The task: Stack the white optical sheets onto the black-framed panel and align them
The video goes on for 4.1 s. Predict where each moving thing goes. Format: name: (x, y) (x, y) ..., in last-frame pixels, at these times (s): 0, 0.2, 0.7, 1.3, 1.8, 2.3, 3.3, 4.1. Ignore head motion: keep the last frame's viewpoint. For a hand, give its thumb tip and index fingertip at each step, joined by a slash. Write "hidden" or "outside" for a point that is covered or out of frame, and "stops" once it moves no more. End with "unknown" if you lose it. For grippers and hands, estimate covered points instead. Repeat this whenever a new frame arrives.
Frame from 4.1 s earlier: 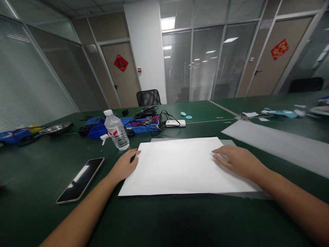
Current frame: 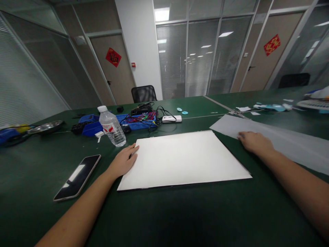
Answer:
translucent white optical sheet: (272, 139) (271, 139) (271, 142) (222, 143) (211, 146) (196, 153) (181, 158) (180, 158)
right hand: (239, 136)/(239, 134) (235, 135)/(239, 134) (234, 134)/(241, 136) (208, 153)/(205, 147) (228, 137)/(229, 139) (222, 139)/(223, 140) (216, 148)/(211, 147) (197, 184)/(183, 175)

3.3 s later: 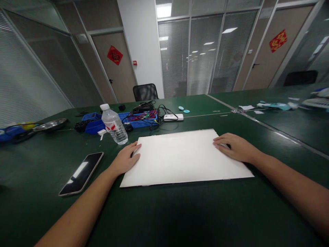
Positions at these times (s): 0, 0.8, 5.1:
black-framed flat panel: (182, 158) (182, 158) (231, 154)
left hand: (139, 154)/(140, 145) (140, 153)/(139, 145) (135, 146)/(137, 142)
right hand: (217, 147)/(212, 146) (198, 182)/(185, 172) (271, 205)/(242, 184)

